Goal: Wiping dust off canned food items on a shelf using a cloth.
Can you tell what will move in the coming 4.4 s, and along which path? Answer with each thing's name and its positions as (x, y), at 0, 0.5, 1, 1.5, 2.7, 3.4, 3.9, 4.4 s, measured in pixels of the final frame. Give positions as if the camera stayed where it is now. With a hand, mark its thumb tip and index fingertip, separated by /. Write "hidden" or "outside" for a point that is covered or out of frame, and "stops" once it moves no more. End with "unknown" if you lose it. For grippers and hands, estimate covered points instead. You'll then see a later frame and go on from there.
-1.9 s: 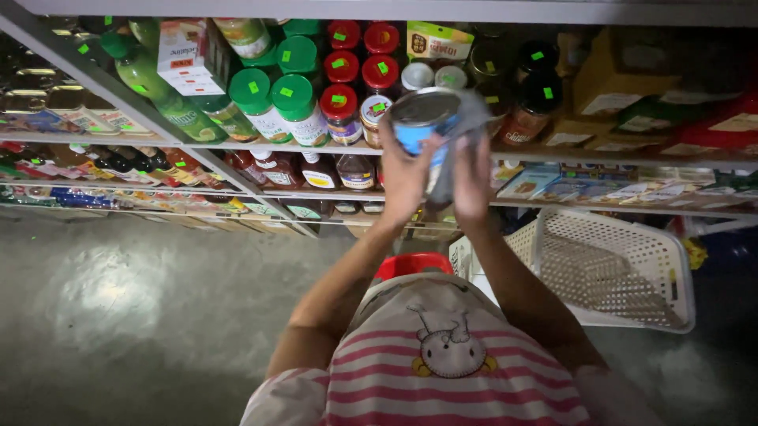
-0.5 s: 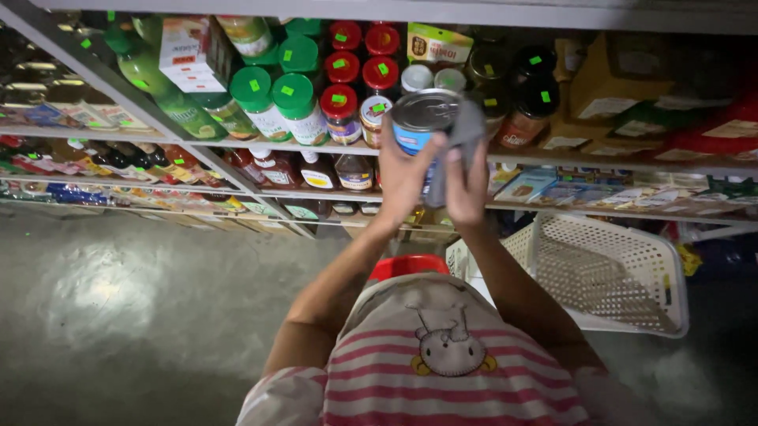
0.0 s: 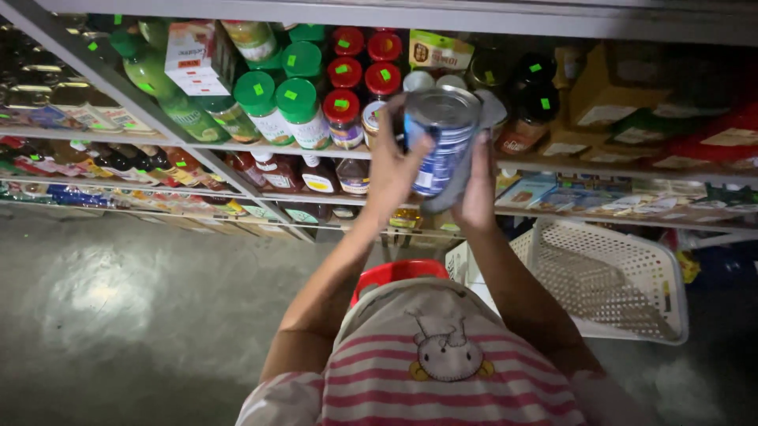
gray cloth: (474, 154) (465, 180) (468, 192) (680, 9) outside outside outside outside
blue Progresso soup can: (438, 142) (436, 148) (442, 147) outside outside outside outside outside
left hand: (435, 127)/(408, 89) (429, 120)/(412, 100) (459, 189)/(416, 104) (647, 39)/outside outside outside outside outside
right hand: (475, 127)/(460, 112) (467, 124)/(439, 107) (473, 159)/(462, 130) (543, 56)/outside outside outside outside outside

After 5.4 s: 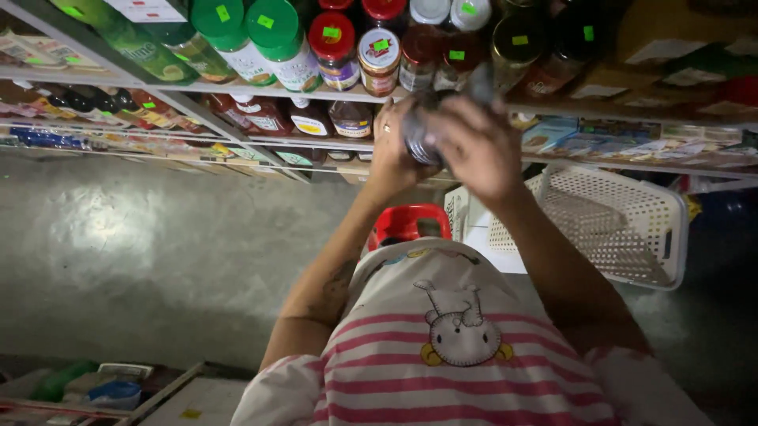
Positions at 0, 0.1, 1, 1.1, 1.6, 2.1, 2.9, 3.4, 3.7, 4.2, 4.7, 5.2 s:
gray cloth: (471, 97) (460, 104) (475, 79) (429, 85) (414, 114) (453, 110) (437, 102) (453, 157) (428, 115) (452, 112) (454, 159) (466, 117)
blue Progresso soup can: (424, 135) (425, 125) (401, 105) (400, 111) (386, 103) (409, 112) (397, 98) (428, 109) (393, 99) (410, 95) (426, 110) (422, 109)
left hand: (446, 162)/(415, 104) (442, 152)/(408, 96) (430, 144)/(373, 79) (436, 148)/(382, 78) (403, 112)/(366, 86) (427, 108)/(364, 82) (420, 94)/(362, 63) (417, 93)/(378, 60) (407, 85)/(359, 65) (419, 87)/(369, 50) (412, 93)/(409, 55) (415, 98)/(400, 52)
right hand: (433, 134)/(430, 117) (440, 151)/(427, 143) (449, 112)/(448, 98) (415, 121)/(415, 111) (370, 156)/(373, 103) (449, 85)/(440, 80) (438, 101)/(441, 77) (465, 93)/(441, 71) (417, 116)/(439, 67) (447, 82)/(446, 63) (457, 73)/(430, 65) (482, 81)/(445, 52)

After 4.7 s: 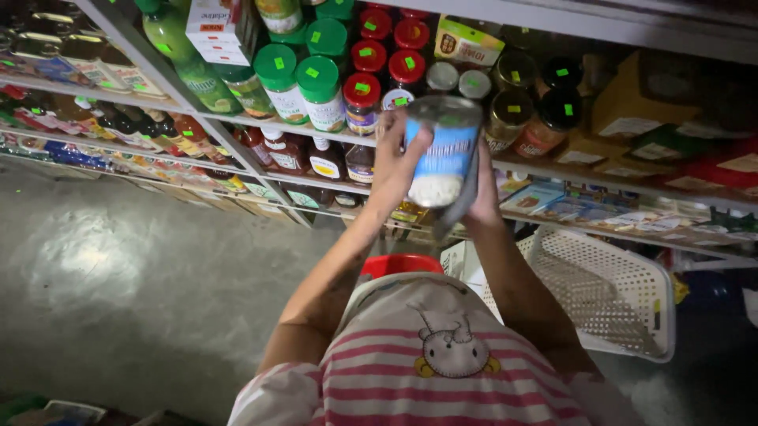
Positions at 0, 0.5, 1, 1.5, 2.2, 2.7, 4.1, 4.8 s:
gray cloth: (462, 195) (474, 160) (448, 157) (449, 158) (460, 151) (461, 196) (495, 156) (481, 118)
blue Progresso soup can: (441, 151) (437, 150) (422, 139) (424, 128) (427, 133) (452, 133) (437, 147) (448, 163)
left hand: (432, 134)/(429, 107) (434, 139)/(421, 105) (439, 136)/(403, 109) (448, 132)/(402, 102) (456, 139)/(409, 101) (454, 138)/(415, 85) (400, 107)/(449, 119) (475, 205)/(444, 137)
right hand: (468, 124)/(445, 117) (488, 131)/(458, 108) (454, 145)/(470, 110) (448, 136)/(466, 120) (455, 155)/(473, 134) (486, 127)/(461, 116) (502, 168)/(505, 140) (455, 146)/(441, 121)

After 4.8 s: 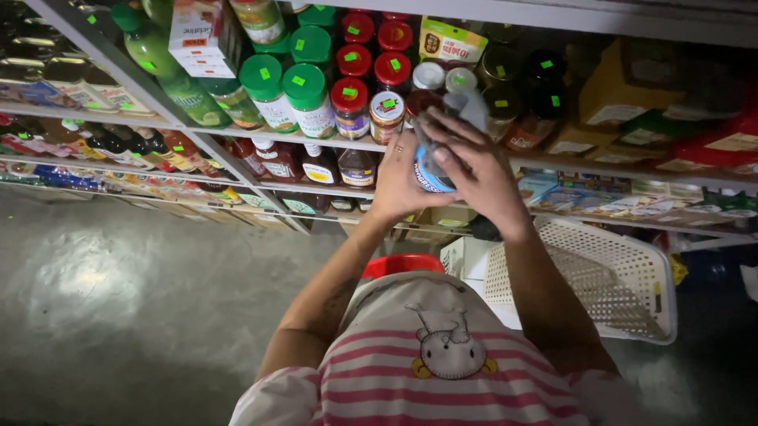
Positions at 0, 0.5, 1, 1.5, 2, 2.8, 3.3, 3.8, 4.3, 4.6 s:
gray cloth: (464, 118) (449, 142) (480, 167) (477, 191) (476, 203) (477, 180) (584, 86) outside outside outside
blue Progresso soup can: (436, 163) (411, 141) (449, 140) (451, 145) (443, 153) (461, 134) (512, 51) outside outside outside
left hand: (465, 203)/(431, 138) (431, 144)/(401, 123) (479, 170)/(422, 111) (443, 128)/(408, 94) (425, 130)/(423, 98) (468, 132)/(437, 85) (531, 105)/outside outside outside outside
right hand: (440, 147)/(425, 123) (428, 174)/(439, 144) (497, 147)/(492, 125) (490, 125)/(465, 111) (479, 130)/(443, 119) (501, 126)/(479, 107) (502, 131)/(591, 41) outside outside outside

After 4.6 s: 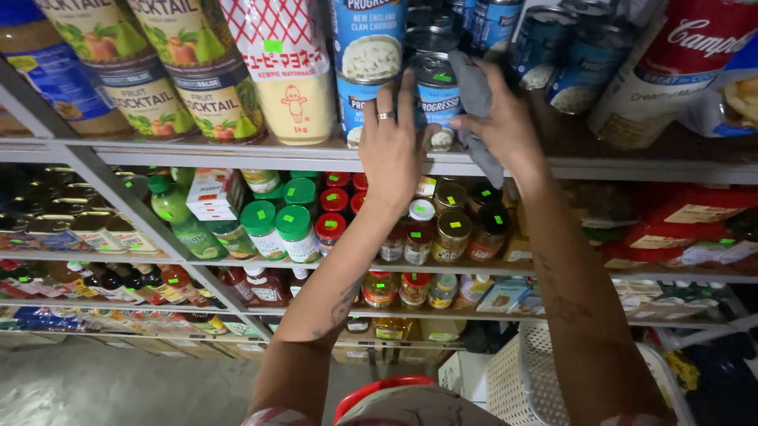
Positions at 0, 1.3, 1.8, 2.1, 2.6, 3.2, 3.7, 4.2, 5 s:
gray cloth: (476, 109) (653, 34) (539, 207) (464, 271) (433, 261) (443, 238) (426, 302) (423, 262) (431, 247)
blue Progresso soup can: (585, 71) (625, 31) (451, 246) (422, 266) (408, 271) (405, 270) (393, 271) (386, 257) (400, 264)
left hand: (437, 125)/(408, 70) (614, 81)/outside (438, 263)/(446, 249) (434, 286)/(418, 253) (428, 297)/(402, 250) (421, 293)/(393, 248) (388, 261)/(382, 244) (394, 250)/(372, 243) (404, 261)/(384, 239)
right hand: (453, 122)/(472, 61) (647, 53)/(674, 21) (529, 243)/(570, 234) (472, 260)/(476, 252) (418, 294)/(415, 283) (424, 253)/(430, 249) (417, 256)/(410, 244) (430, 290)/(427, 278) (429, 254)/(428, 239)

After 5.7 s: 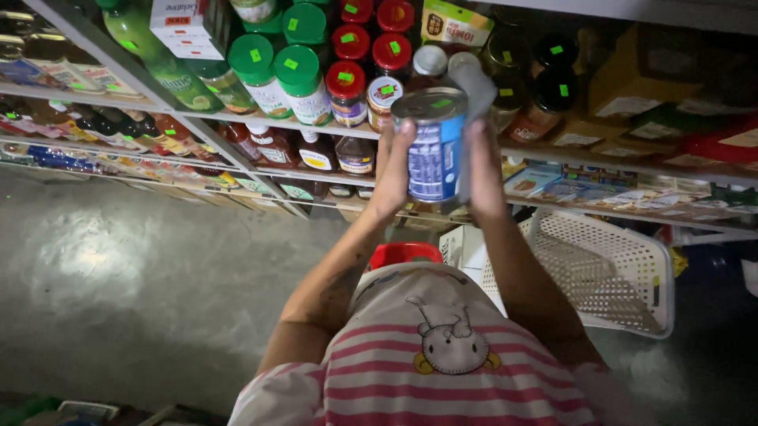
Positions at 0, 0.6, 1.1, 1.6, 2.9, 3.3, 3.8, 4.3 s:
gray cloth: (474, 106) (474, 114) (481, 136) (473, 203) (479, 195) (484, 185) (449, 202) (518, 108)
blue Progresso soup can: (432, 147) (432, 142) (442, 134) (466, 148) (455, 144) (452, 149) (430, 116) (465, 140)
left hand: (419, 118)/(421, 105) (438, 122)/(410, 104) (472, 135)/(416, 92) (465, 139)/(442, 90) (459, 99)/(432, 92) (461, 162)/(436, 102) (442, 131)/(397, 74) (480, 185)/(448, 105)
right hand: (460, 126)/(460, 103) (463, 144)/(463, 105) (480, 140)/(484, 114) (496, 128)/(471, 109) (484, 111)/(459, 103) (489, 134)/(451, 124) (471, 169)/(470, 151) (538, 121)/(539, 102)

